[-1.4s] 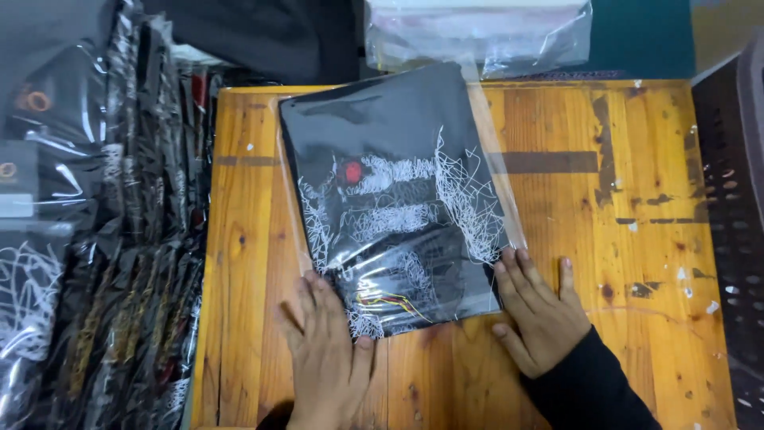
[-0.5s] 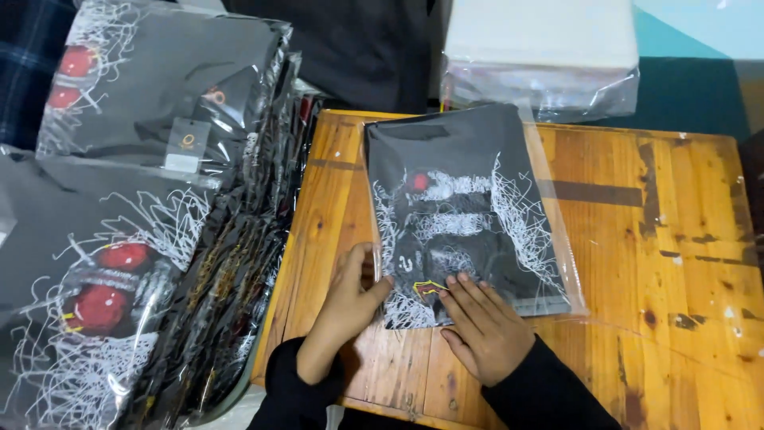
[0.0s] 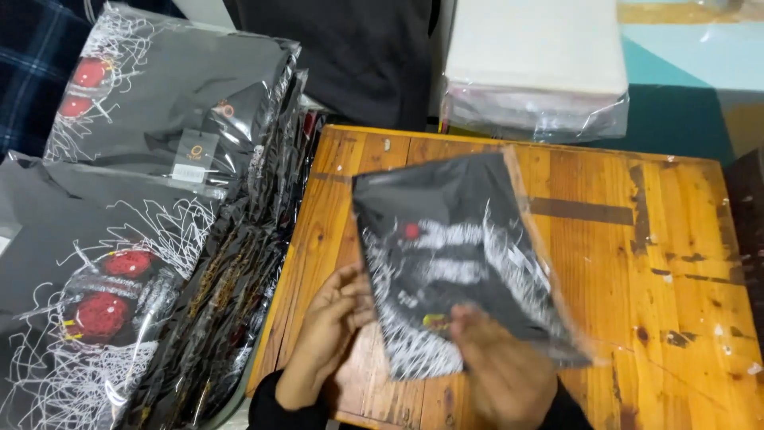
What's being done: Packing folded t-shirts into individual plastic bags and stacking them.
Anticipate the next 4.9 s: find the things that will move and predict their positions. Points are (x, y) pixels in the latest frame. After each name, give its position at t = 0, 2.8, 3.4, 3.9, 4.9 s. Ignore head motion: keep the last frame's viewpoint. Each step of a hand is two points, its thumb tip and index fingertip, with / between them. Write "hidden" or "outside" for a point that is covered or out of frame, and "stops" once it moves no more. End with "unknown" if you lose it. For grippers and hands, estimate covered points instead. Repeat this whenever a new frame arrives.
black printed t-shirt packed in clear bag: (456, 263) (77, 371) (57, 290) outside (55, 293)
left hand: (362, 296)/(363, 261) outside outside outside outside

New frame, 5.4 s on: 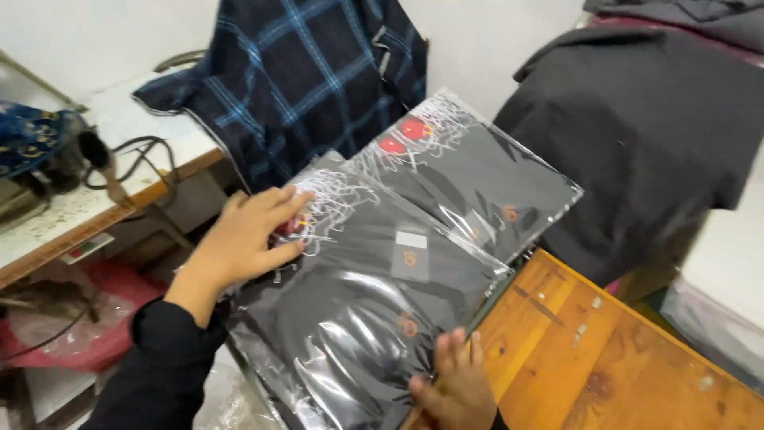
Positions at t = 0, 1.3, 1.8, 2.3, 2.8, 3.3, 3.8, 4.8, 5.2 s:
black printed t-shirt packed in clear bag: (364, 299) (355, 295) (363, 292) (538, 285) stops
left hand: (302, 245)/(312, 196) (341, 220)/(333, 170) (438, 394)/(434, 301) (623, 382)/(609, 341) (609, 335)/(602, 308) (592, 337)/(591, 302) unknown
right hand: (419, 410)/(416, 381) (458, 423)/(467, 366) outside outside outside outside outside unknown

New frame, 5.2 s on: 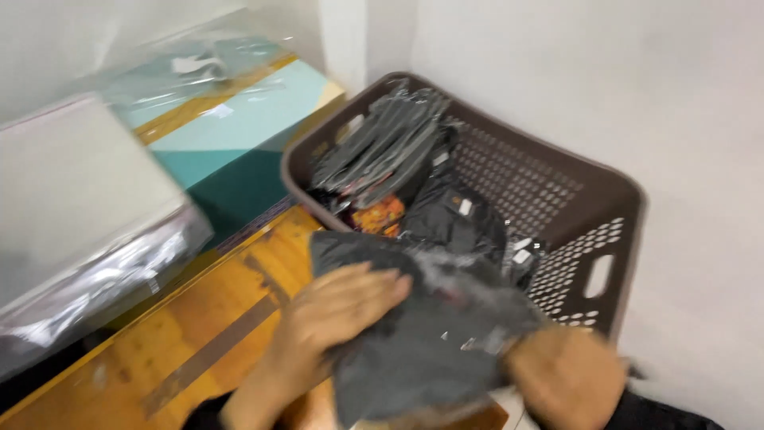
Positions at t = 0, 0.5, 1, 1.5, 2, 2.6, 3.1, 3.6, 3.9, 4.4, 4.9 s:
folded black t-shirt with white and red print: (424, 328) (271, 413) outside outside outside outside outside outside outside (307, 349) (271, 342)
crinkled clear plastic bag: (424, 328) (269, 414) outside outside outside outside outside outside outside outside outside
left hand: (371, 324)/(402, 296) outside outside outside outside outside outside outside outside outside outside
right hand: (507, 367)/(532, 363) outside (191, 413)/(203, 360) (216, 403)/(225, 397) (238, 356)/(246, 360) (317, 427)/(328, 410) (287, 412)/(270, 411) (245, 418)/(259, 421) (244, 418)/(267, 412) (306, 270)/(325, 266) (216, 410)/(192, 369)

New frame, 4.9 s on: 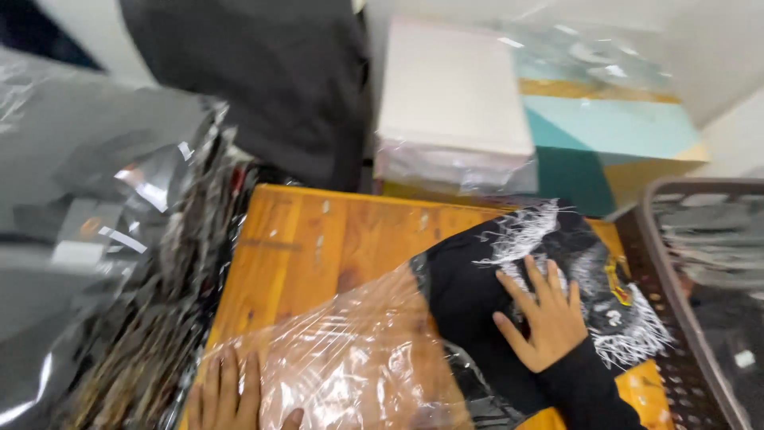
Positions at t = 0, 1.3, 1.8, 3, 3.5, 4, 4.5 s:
folded black t-shirt with white and red print: (537, 299) (535, 270) stops
crinkled clear plastic bag: (346, 364) (361, 382) (380, 354) (424, 340) (410, 379) (411, 383) (428, 381)
left hand: (299, 405)/(251, 353) (317, 295)/(315, 309) (290, 251)/(300, 248) (332, 320)/(341, 274) (328, 307)/(328, 316) (309, 304)/(332, 308) (354, 384)/(348, 321)
right hand: (503, 309)/(508, 270) outside (515, 288)/(514, 288) (519, 348)/(511, 288) (527, 375)/(521, 380) (512, 358)/(489, 371) (518, 352)/(498, 332)

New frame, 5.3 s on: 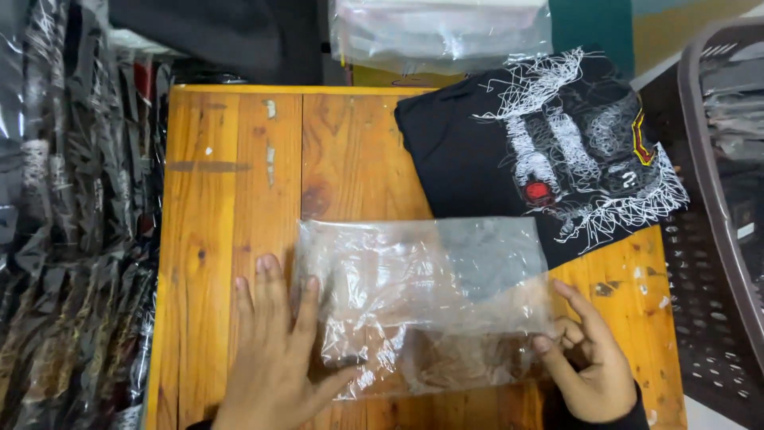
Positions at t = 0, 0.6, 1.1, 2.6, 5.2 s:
folded black t-shirt with white and red print: (537, 161) (537, 161) (537, 161) hidden (558, 186)
crinkled clear plastic bag: (424, 305) (419, 297) (414, 300) outside hidden
left hand: (362, 372)/(310, 276) (341, 353)/(299, 280) (343, 395)/(314, 282) outside (365, 388)/(360, 372)
right hand: (540, 342)/(559, 284) (531, 333)/(552, 278) (528, 337)/(575, 280) outside (430, 278)/(456, 221)

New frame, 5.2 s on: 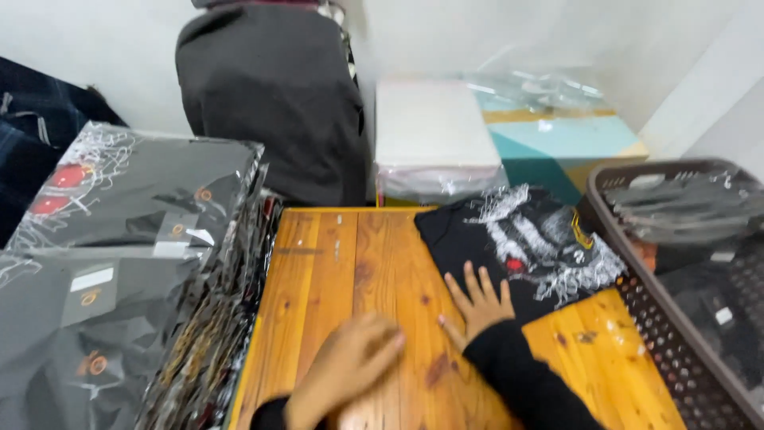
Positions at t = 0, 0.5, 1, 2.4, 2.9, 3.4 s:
folded black t-shirt with white and red print: (519, 253) (523, 292) (526, 306) (518, 268) stops
left hand: (399, 340)/(395, 341) (426, 278)/(414, 273) (421, 260)/(425, 249) unknown
right hand: (441, 317)/(453, 272) (475, 389)/(467, 361) (501, 379)/(477, 368) (434, 199)/(430, 197) (438, 175)/(435, 163) (448, 170)/(448, 168)

